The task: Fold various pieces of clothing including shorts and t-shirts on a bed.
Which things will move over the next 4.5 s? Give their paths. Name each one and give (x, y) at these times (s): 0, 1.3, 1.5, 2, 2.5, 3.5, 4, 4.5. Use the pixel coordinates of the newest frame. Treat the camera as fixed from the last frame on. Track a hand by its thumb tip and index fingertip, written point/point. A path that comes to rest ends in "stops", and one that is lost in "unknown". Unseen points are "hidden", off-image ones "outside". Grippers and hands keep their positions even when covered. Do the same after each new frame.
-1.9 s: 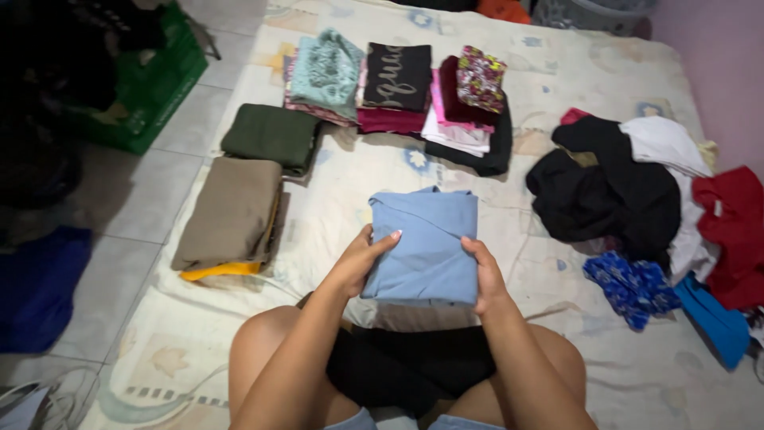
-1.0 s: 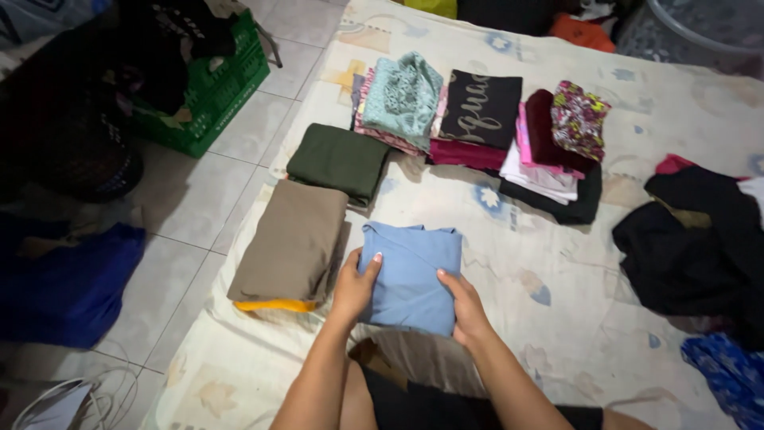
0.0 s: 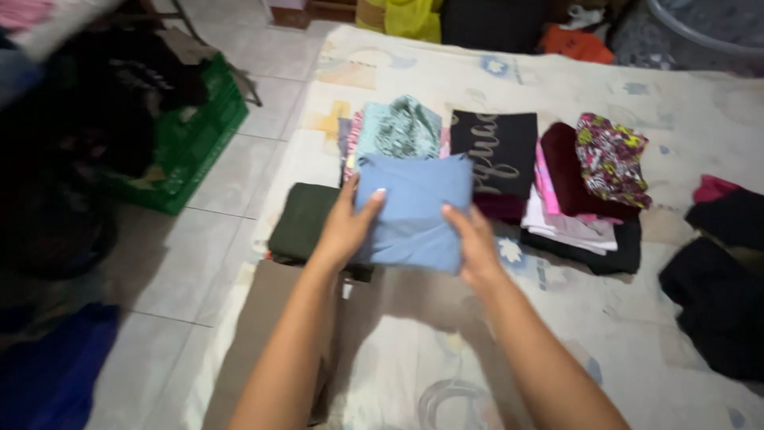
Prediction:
folded light blue shirt: (413, 213) (543, 160) stops
red long-sleeved shirt: outside outside outside outside outside outside (513, 362) outside
left hand: (375, 193)/(358, 179) (483, 285)/(465, 247) (497, 338)/(481, 309) (523, 390)/(515, 368) (677, 421)/(654, 363) (318, 353)/(350, 334) unknown
right hand: (445, 209)/(438, 198) (634, 303)/(636, 282) outside outside outside outside outside outside

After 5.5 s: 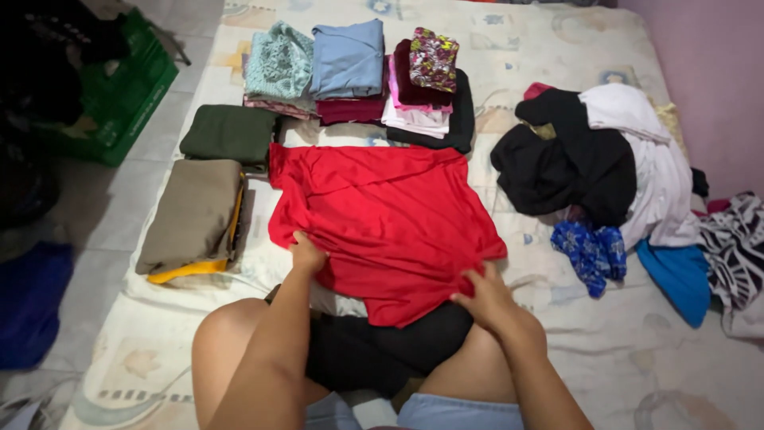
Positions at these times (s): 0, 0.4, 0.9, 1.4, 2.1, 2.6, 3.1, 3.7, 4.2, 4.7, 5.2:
red long-sleeved shirt: (384, 227) (388, 221) (358, 232) (354, 232) (358, 201) (366, 205) (368, 209) (380, 209) (384, 208) (393, 147) (389, 217)
left hand: (322, 250)/(299, 232) (294, 228)/(291, 233) (251, 252)/(248, 249) (248, 258)/(251, 262) (268, 228)/(263, 225) (260, 219)/(264, 219) (283, 242)/(274, 239) (289, 265)/(282, 254) (278, 242)/(258, 214) (229, 113)/(203, 99) (265, 257)/(254, 222)
right hand: (456, 294)/(466, 271) (425, 321)/(427, 294) (421, 316)/(416, 310) (420, 282)/(415, 281) (438, 234)/(445, 235) (496, 228)/(504, 226) (414, 239)/(421, 234) (499, 244)/(514, 242) (514, 242)/(509, 239) (587, 140)/(594, 133) (537, 262)/(531, 258)

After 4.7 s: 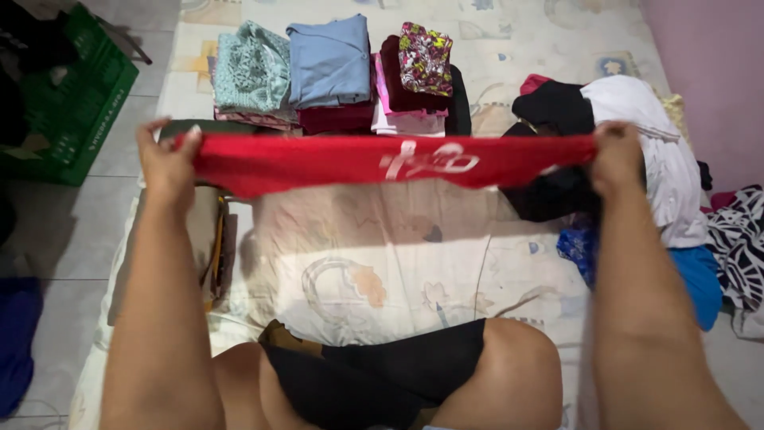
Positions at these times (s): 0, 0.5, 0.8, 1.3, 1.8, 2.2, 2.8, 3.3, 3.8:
red long-sleeved shirt: (388, 161) (388, 232) (388, 236) stops
left hand: (200, 137)/(169, 123) (258, 285)/(242, 247) (255, 302)/(253, 260) (258, 309)/(244, 279) (244, 305)/(245, 279) (249, 306)/(246, 296) (272, 300)/(269, 288) (282, 294)/(266, 274) (403, 225)/(395, 218)
right hand: (597, 136)/(603, 128) (546, 266)/(539, 262) (543, 285)/(544, 275) (547, 285)/(549, 277) (554, 283)/(555, 273) (548, 289)/(546, 276) (537, 282)/(538, 268) (542, 293)/(556, 269) (470, 207)/(472, 197)

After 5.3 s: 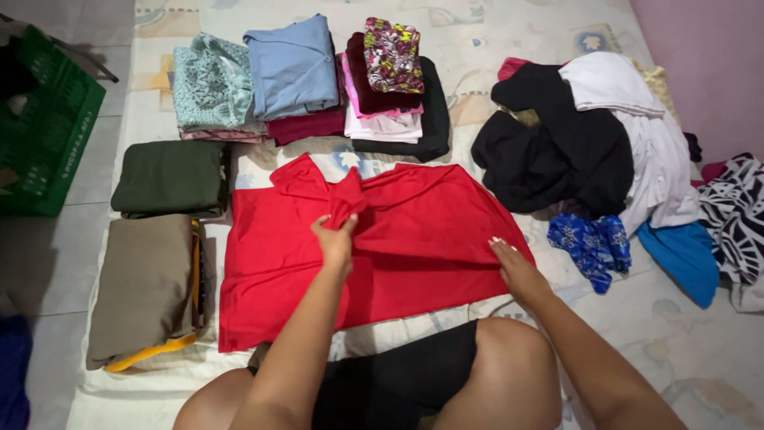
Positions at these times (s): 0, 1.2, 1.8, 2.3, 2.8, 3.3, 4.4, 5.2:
red long-sleeved shirt: (372, 251) (365, 250) (362, 248) (357, 250) (365, 247) stops
left hand: (350, 218)/(330, 214) (262, 208)/(274, 196) (253, 280)/(263, 277) (296, 288)/(259, 297) (275, 288)/(265, 289) (273, 291)/(266, 268) (293, 305)/(287, 272) (289, 309)/(283, 269)
right hand: (500, 272)/(487, 244) (437, 297)/(420, 251) (511, 263)/(494, 243) (486, 272)/(471, 239) (502, 282)/(471, 249) (506, 282)/(477, 246) (499, 253)/(505, 253) (511, 265)/(518, 257)

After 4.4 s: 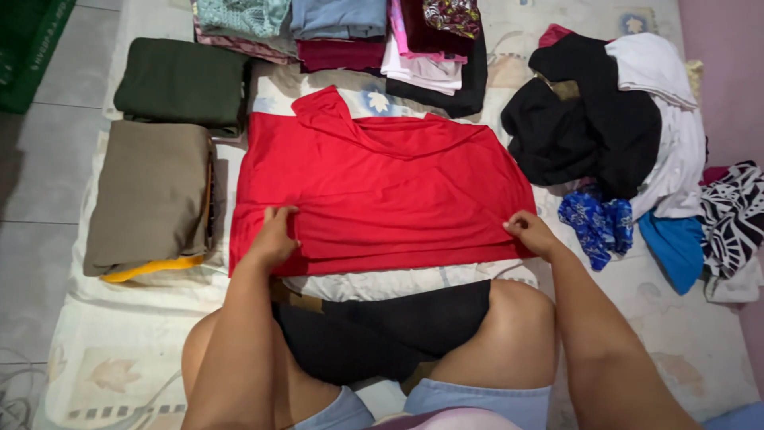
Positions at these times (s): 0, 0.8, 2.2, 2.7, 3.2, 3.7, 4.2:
left hand: (298, 243)/(295, 209) (294, 246)/(293, 205) (285, 224)/(258, 199) (274, 212)/(233, 202) (263, 201)/(227, 178) (280, 137)/(250, 138) (262, 127)/(264, 123)
right hand: (505, 223)/(510, 224) (513, 236)/(520, 230) (514, 238)/(515, 208) (382, 232)/(374, 200) (383, 188)/(380, 169) (409, 152)/(413, 146) (513, 89)/(506, 95)

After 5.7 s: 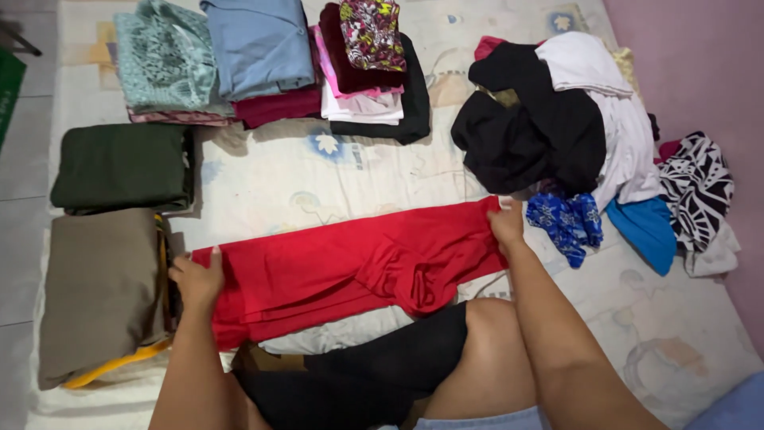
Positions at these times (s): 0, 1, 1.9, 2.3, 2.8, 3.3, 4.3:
red long-sleeved shirt: (358, 269) (363, 278) (361, 272) (361, 263) (372, 266) (377, 280) (372, 276)
left hand: (218, 251)/(182, 252) (205, 255)/(195, 252) (266, 255)/(253, 232) (392, 282)/(367, 247) (374, 256)/(367, 252) (235, 258)/(244, 247) (232, 256)/(234, 245)
right hand: (489, 214)/(503, 205) (502, 206)/(502, 201) (472, 224)/(476, 201) (486, 263)/(463, 233) (487, 259)/(467, 227) (485, 259)/(472, 225) (479, 235)/(480, 228)

